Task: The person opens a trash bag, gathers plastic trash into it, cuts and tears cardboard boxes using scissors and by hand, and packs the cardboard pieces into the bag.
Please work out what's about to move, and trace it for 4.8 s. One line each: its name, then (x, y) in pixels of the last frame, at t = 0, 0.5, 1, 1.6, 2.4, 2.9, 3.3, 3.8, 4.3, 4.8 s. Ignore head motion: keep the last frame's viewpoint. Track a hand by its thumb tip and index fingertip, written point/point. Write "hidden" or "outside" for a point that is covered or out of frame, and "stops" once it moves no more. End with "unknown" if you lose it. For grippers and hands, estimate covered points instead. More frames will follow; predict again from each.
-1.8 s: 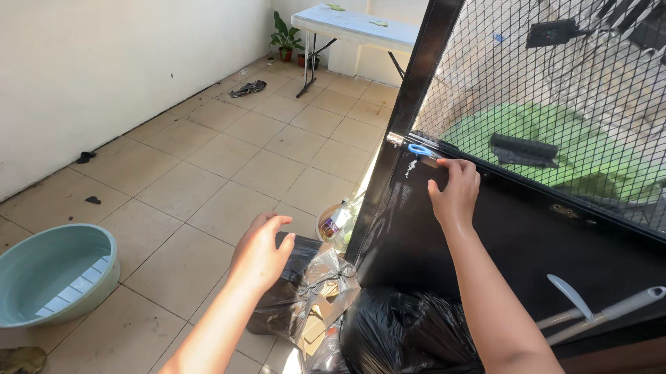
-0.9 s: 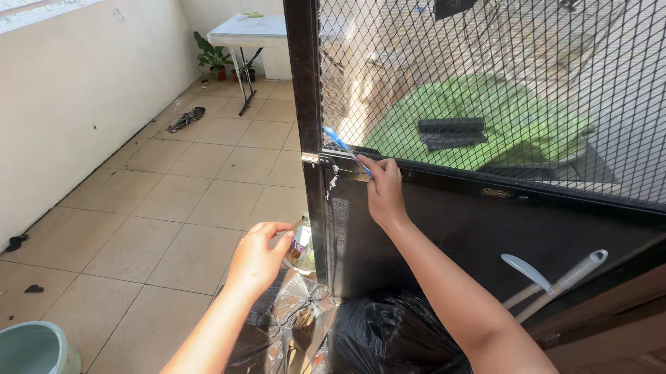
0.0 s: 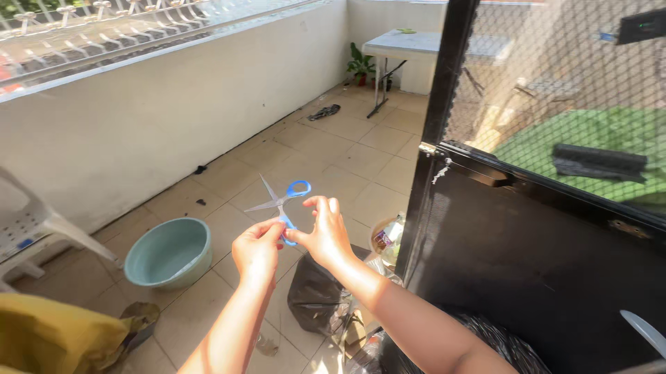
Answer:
blue-handled scissors: (281, 203) outside outside outside outside outside outside outside outside outside
left hand: (279, 224)/(279, 221) outside outside outside outside outside outside outside outside outside
right hand: (286, 236)/(303, 206) outside outside outside outside outside outside outside outside outside

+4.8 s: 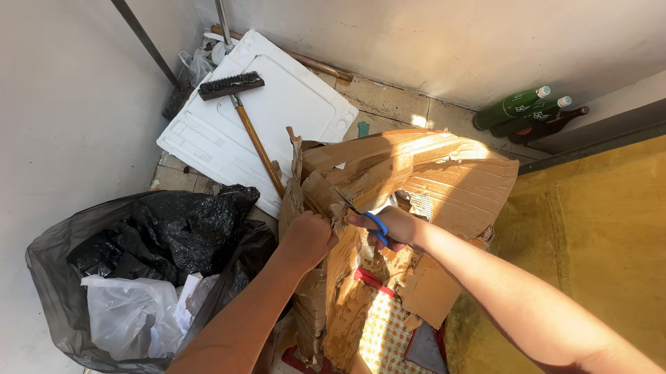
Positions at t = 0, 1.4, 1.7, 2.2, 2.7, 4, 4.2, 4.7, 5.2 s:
blue-handled scissors: (368, 218) (414, 217) (411, 220) (396, 209) (386, 208) (367, 204) (374, 210) (359, 206) (366, 215)
torn cardboard box: (390, 223) (383, 217) (378, 212) (381, 219) (384, 219) (396, 220) (395, 219) (404, 212) (397, 210)
rectangular cardboard piece: hidden hidden hidden hidden hidden (332, 226) (324, 227) (324, 232) (332, 251)
left hand: (336, 234)/(324, 235) (352, 243)/(332, 192) (381, 240)/(360, 202) (368, 259)/(357, 225) (361, 274)/(360, 232) (334, 272)/(347, 237) (319, 271)/(333, 235) (325, 277)/(342, 243) (332, 291)/(352, 264)
right hand: (352, 217)/(377, 243) (399, 213)/(394, 218) (396, 218)/(413, 236) (377, 212)/(410, 228) (369, 211)/(405, 223) (344, 210)/(379, 212) (357, 214)/(391, 225) (335, 208)/(361, 215) (345, 208)/(380, 229)

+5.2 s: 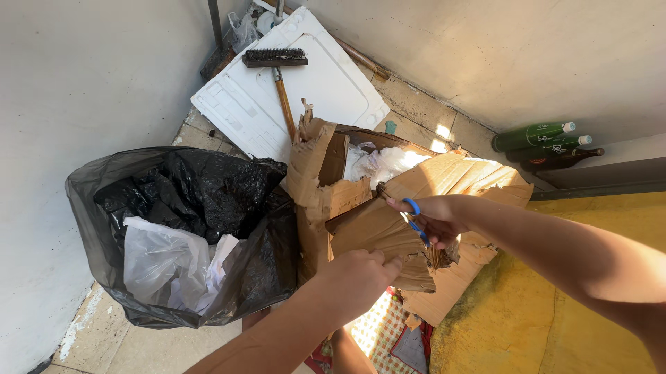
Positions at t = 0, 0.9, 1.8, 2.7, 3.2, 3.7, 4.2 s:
blue-handled scissors: (410, 213) (439, 220) (336, 276) outside hidden hidden hidden
torn cardboard box: (411, 213) (398, 201) stops
rectangular cardboard piece: (380, 241) (354, 239) (172, 214) hidden hidden hidden hidden
left hand: (374, 280)/(397, 258) (334, 259)/(352, 246) (209, 263)/(195, 249) outside unknown
right hand: (390, 201)/(420, 229) (419, 213)/(441, 235) (329, 275)/(331, 278) outside unknown

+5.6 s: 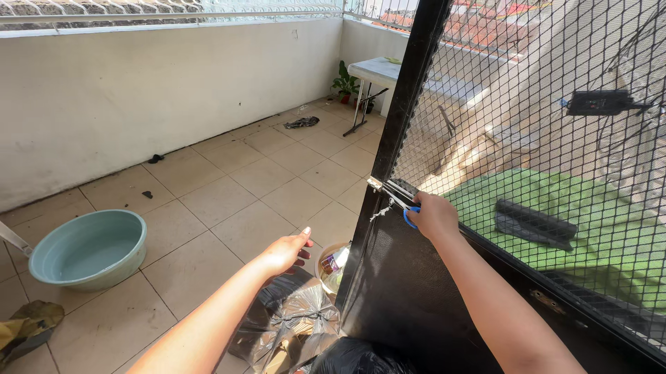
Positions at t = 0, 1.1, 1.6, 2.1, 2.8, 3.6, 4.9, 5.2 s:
blue-handled scissors: (404, 207) (437, 212) hidden hidden hidden hidden hidden hidden
left hand: (307, 230)/(311, 248) (250, 258)/(264, 272) outside outside outside outside unknown
right hand: (408, 214)/(417, 204) (377, 196)/(377, 185) outside outside outside outside outside unknown

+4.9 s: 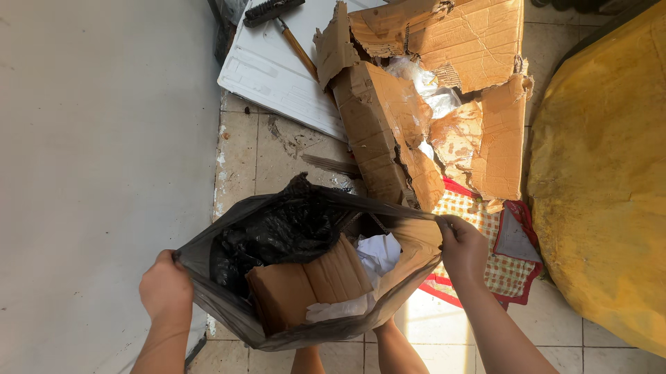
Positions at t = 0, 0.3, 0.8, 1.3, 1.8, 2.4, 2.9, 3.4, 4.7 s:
torn cardboard box: (429, 104) (429, 104) (429, 104) (429, 104) (429, 104) (431, 99) (479, 71) (437, 68) (425, 61)
black trash bag: (307, 265) (255, 290) (207, 253) (250, 250) (235, 193) stops
left hand: (176, 263)/(175, 262) (96, 321)/(88, 323) (70, 326)/(56, 327) (228, 236)/(209, 222) (393, 158)/(372, 154) (386, 132)/(358, 134) (430, 88)/(421, 85) (370, 89)/(354, 88) (396, 119)/(361, 132)
right hand: (437, 224)/(436, 220) (369, 201)/(366, 197) (294, 189)/(294, 168) (453, 218)/(452, 202) (525, 201)/(525, 191) (494, 209)/(494, 201) (581, 215)/(584, 206) (621, 257)/(620, 247) (419, 172)/(430, 164)

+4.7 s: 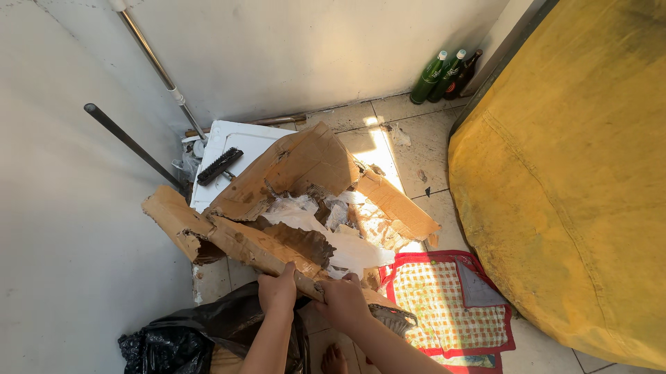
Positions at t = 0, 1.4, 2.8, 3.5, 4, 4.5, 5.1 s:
torn cardboard box: (297, 218) (405, 209) (410, 223) (356, 133) (313, 97) (262, 138) (272, 102)
left hand: (291, 263)/(272, 276) (426, 211)/(418, 218) (327, 209)/(303, 169) (289, 13)/(259, 19) outside outside outside
right hand: (315, 305)/(323, 294) (560, 240)/(569, 213) (528, 227)/(532, 210) (460, 185)/(478, 151) (343, 175)/(372, 138) outside (378, 161)/(376, 174)

